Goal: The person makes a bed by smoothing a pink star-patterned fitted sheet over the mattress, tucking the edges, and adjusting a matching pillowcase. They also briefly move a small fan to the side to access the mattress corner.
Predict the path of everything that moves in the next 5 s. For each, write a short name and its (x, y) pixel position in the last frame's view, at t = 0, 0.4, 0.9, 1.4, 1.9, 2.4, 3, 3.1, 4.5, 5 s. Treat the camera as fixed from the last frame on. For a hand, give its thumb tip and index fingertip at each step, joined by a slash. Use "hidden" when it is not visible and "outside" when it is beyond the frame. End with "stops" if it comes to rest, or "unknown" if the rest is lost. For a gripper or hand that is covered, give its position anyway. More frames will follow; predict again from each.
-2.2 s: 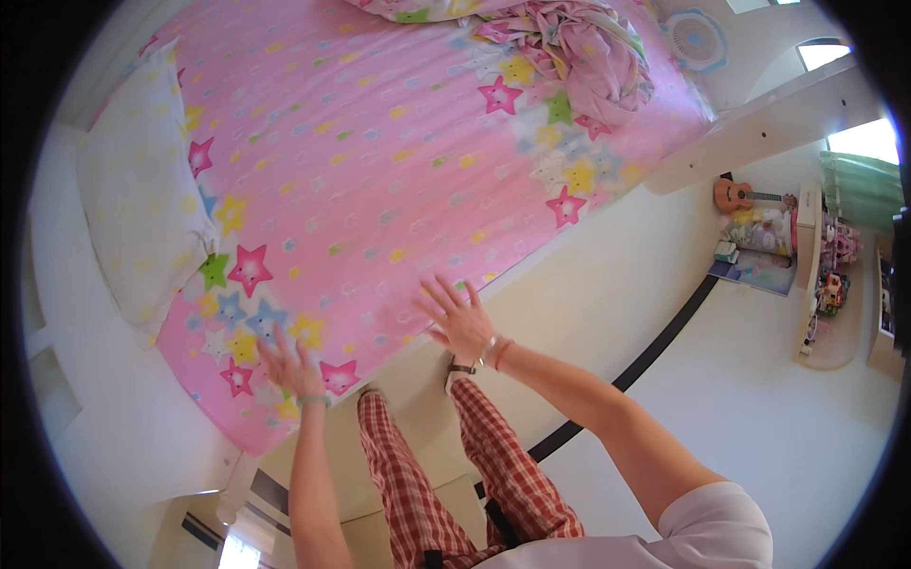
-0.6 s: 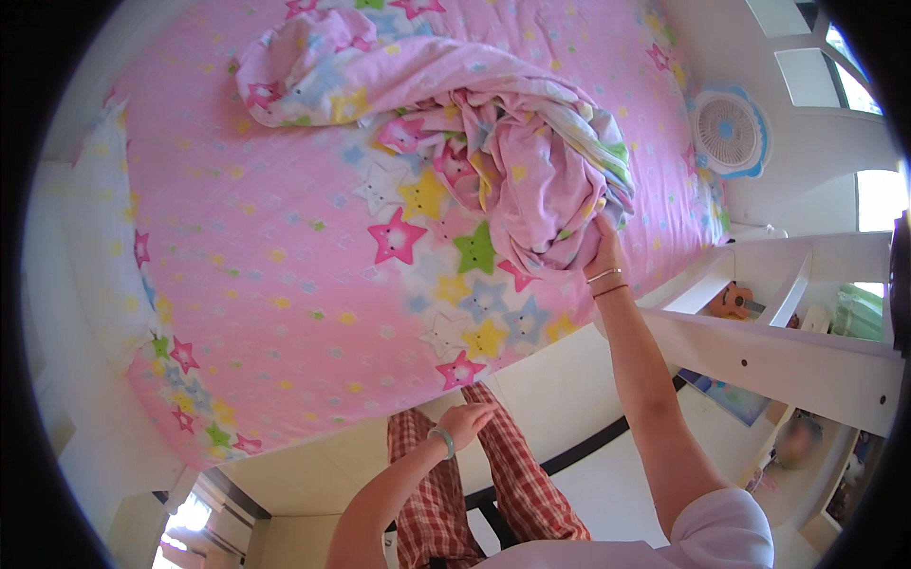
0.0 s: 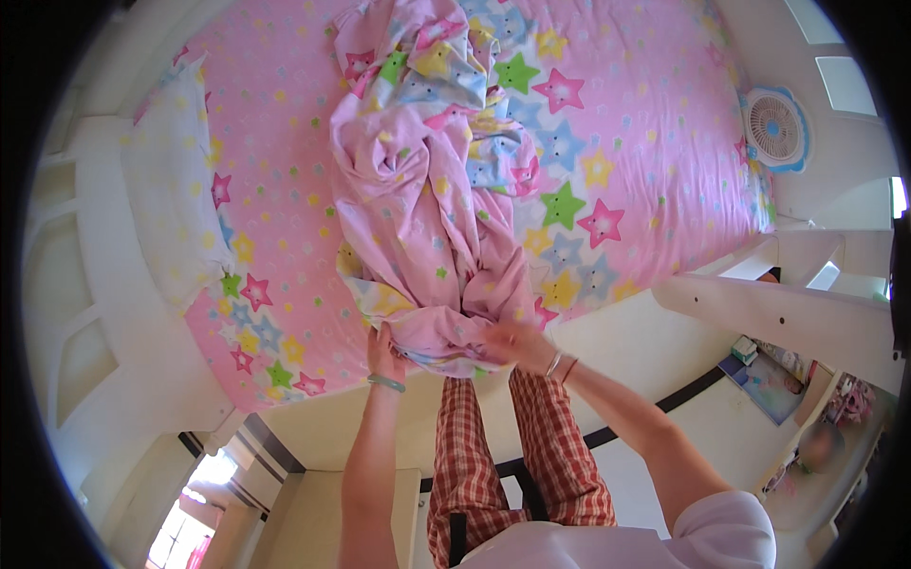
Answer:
pink star-patterned blanket: (427, 199) (399, 224) (383, 261) (400, 270) (386, 262) (406, 266) (395, 374) (392, 400) outside outside
left hand: (380, 318)/(385, 311) (348, 283)/(362, 278) (220, 419)/(230, 405) (200, 452)/(207, 444) (440, 380)/(433, 335) (504, 455)/(528, 440) (375, 495)/(374, 493) (336, 495)/(333, 494) (556, 531)/(581, 501) (431, 447)/(431, 435)
right hand: (488, 344)/(480, 328) (492, 225)/(500, 217) (555, 336)/(554, 340) (601, 365)/(593, 357) (419, 431)/(415, 418) (470, 299)/(489, 260) (672, 298)/(669, 292) (706, 323)/(705, 314) outside outside

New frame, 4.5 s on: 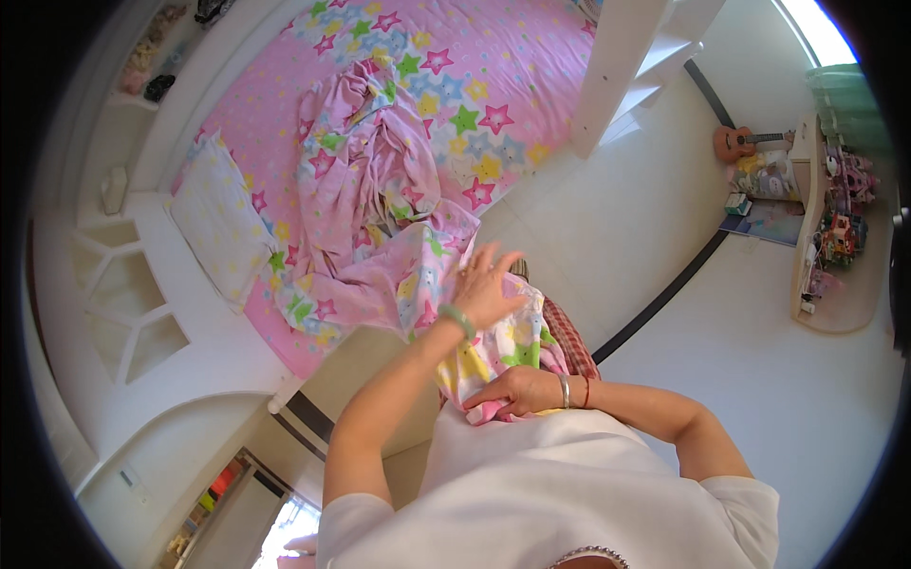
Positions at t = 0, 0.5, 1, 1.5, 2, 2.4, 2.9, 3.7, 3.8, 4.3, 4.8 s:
pink star-patterned blanket: (399, 235) (395, 243) (362, 222) (378, 235) (388, 224) (389, 230) (415, 262) (487, 263) (482, 267) (493, 263) (507, 295)
left hand: (517, 298)/(515, 253) (421, 288)/(421, 285) (519, 330)/(520, 322) (506, 308)/(513, 274) (508, 319)/(516, 317) (533, 298)/(530, 299) (507, 328)/(511, 314) (401, 292)/(426, 266) (391, 300)/(415, 269) (351, 195)/(363, 187) (492, 202)/(501, 203)
right hand: (500, 418)/(467, 406) (499, 406)/(482, 395) (482, 272)/(478, 269) (536, 347)/(531, 338) (552, 274)/(539, 272) (543, 314)/(532, 306) (715, 326)/(711, 310) (812, 512)/(825, 487) (809, 527)/(826, 497) unknown

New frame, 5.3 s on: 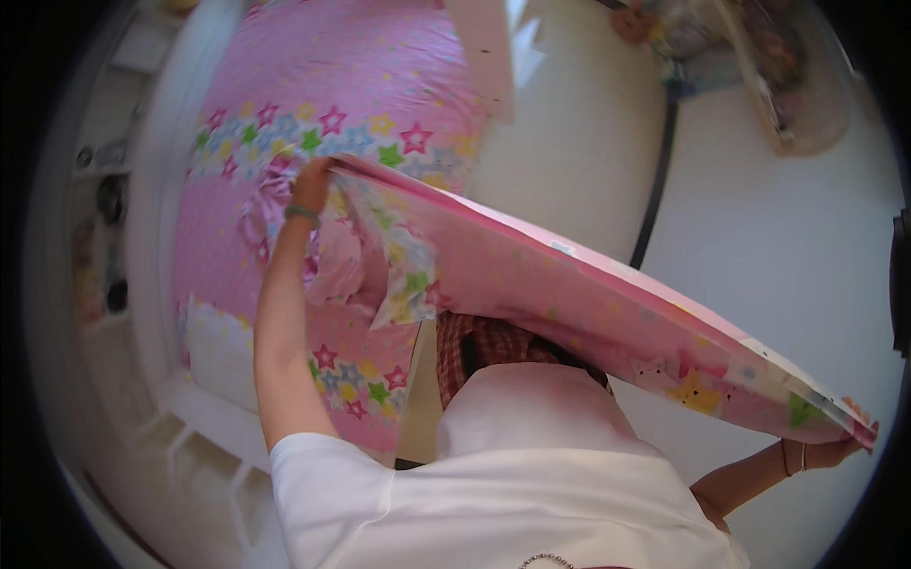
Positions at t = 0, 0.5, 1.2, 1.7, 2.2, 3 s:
pink star-patterned blanket: (491, 263) (439, 259) (425, 293) (391, 303) (287, 386) (258, 432)
left hand: (327, 171)/(333, 161) (361, 406)/(353, 397) (375, 372)/(373, 365) (307, 362)/(317, 344) (158, 539)/(146, 504) unknown
right hand: (865, 433)/(870, 416) (793, 111)/(776, 99) (777, 117)/(756, 116) (552, 230)/(545, 232) (438, 290)/(431, 290) (429, 297)/(432, 329)

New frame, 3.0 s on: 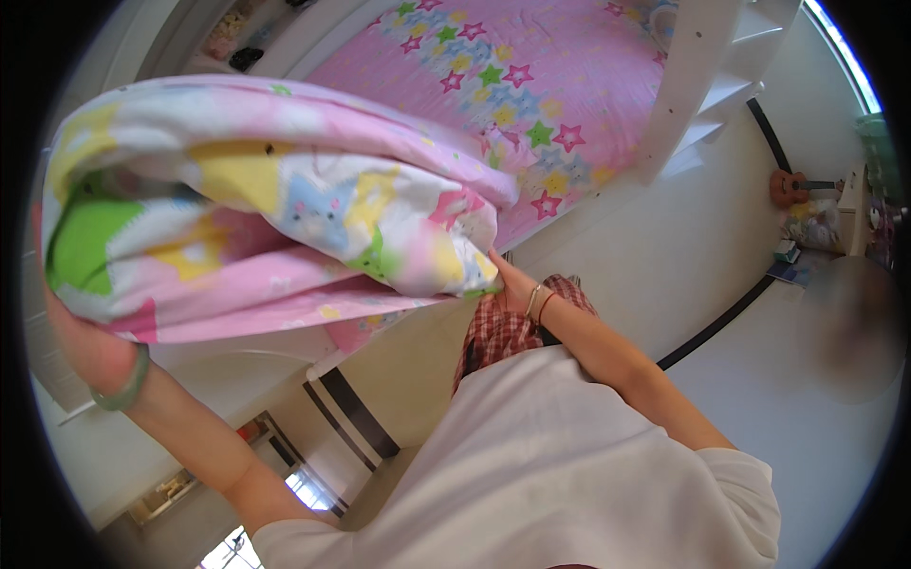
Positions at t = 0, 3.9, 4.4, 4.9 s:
pink star-patterned blanket: (285, 213) (287, 198) (172, 391) (449, 280)
left hand: (64, 254)/(62, 211) (117, 282)/(126, 271) (104, 405)/(102, 384) (308, 427)/(314, 418)

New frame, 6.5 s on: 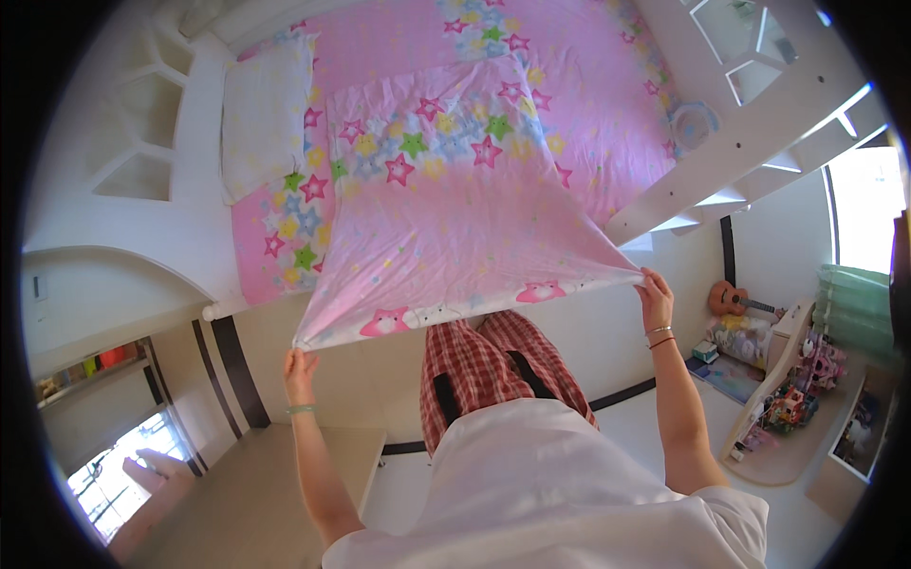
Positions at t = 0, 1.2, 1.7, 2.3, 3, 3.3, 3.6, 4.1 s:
pink star-patterned blanket: (448, 213) (456, 163) (459, 166) (461, 180) (477, 177) (482, 163) (485, 128) (472, 64)
left hand: (295, 350)/(303, 349) (291, 142)/(293, 145) (364, 114)/(355, 103) (352, 150)/(341, 135) (474, 104)/(464, 97) (467, 93)/(463, 96) (416, 25)/(418, 30) (348, 65)/(355, 59)
right hand: (651, 278)/(647, 270) (603, 95)/(598, 91) (533, 100)/(538, 89) (562, 139)/(569, 127) (491, 229)/(488, 230) (513, 225)/(511, 221) (605, 177)/(588, 174) (621, 97)/(614, 89)

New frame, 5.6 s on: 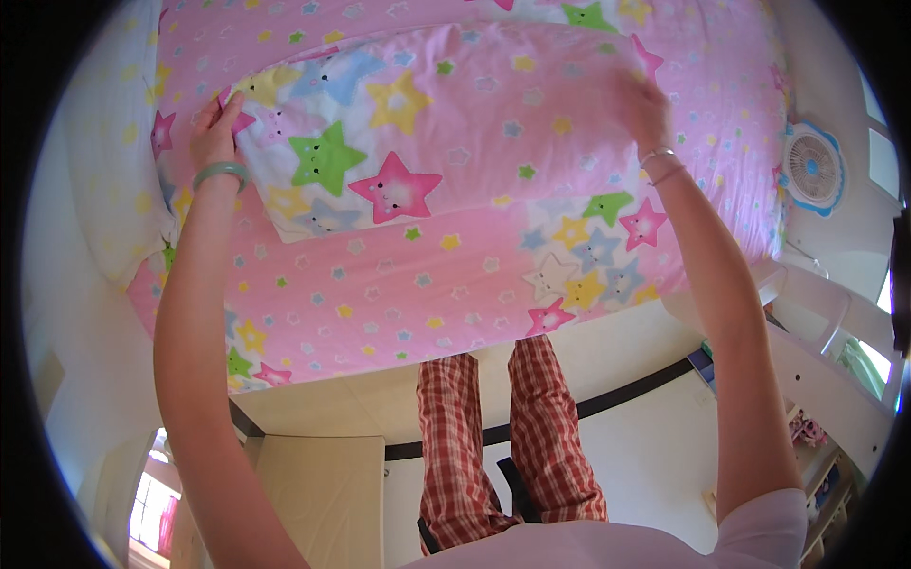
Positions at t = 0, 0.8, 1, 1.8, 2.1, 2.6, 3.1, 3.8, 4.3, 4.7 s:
pink star-patterned blanket: (441, 121) (445, 130) (430, 121) (446, 153) outside outside stops
left hand: (232, 99)/(227, 96) (316, 92)/(300, 61) (271, 133)/(246, 118) (170, 191)/(191, 187) (128, 60)/(132, 54) (337, 124)/(335, 89) (547, 328)/(560, 300) (567, 4)/outside (562, 15)/outside (553, 27)/(559, 10)
right hand: (619, 66)/(613, 73) (552, 79)/(563, 42) (592, 103)/(615, 80) (694, 59)/(676, 64) outside (480, 95)/(486, 49) (638, 94)/(651, 67) (615, 55)/(614, 21) (634, 38)/(627, 6) outside

